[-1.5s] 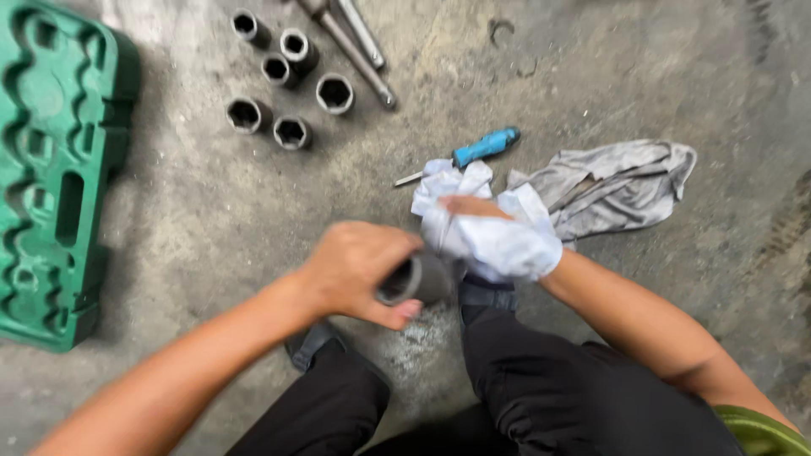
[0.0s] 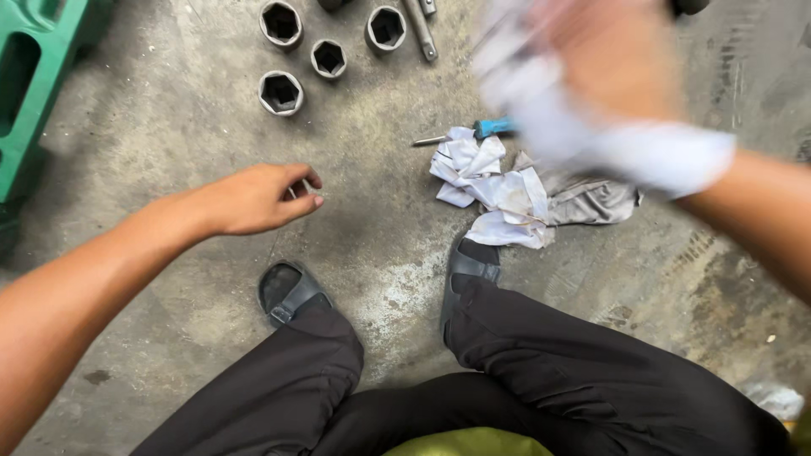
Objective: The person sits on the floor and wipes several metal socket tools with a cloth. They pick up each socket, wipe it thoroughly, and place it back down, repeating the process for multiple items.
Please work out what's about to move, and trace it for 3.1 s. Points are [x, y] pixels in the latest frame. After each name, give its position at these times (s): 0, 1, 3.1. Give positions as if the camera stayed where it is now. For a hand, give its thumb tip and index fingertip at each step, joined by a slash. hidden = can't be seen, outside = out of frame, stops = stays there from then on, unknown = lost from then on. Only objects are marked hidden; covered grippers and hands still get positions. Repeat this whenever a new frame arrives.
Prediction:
white wiping cloth: [589, 120] [365, 147] [268, 187]
left hand: [312, 200]/[306, 186] [355, 229]/[367, 210] [262, 205]/[255, 202]
right hand: [480, 111]/[466, 77] [478, 115]/[483, 108] unknown

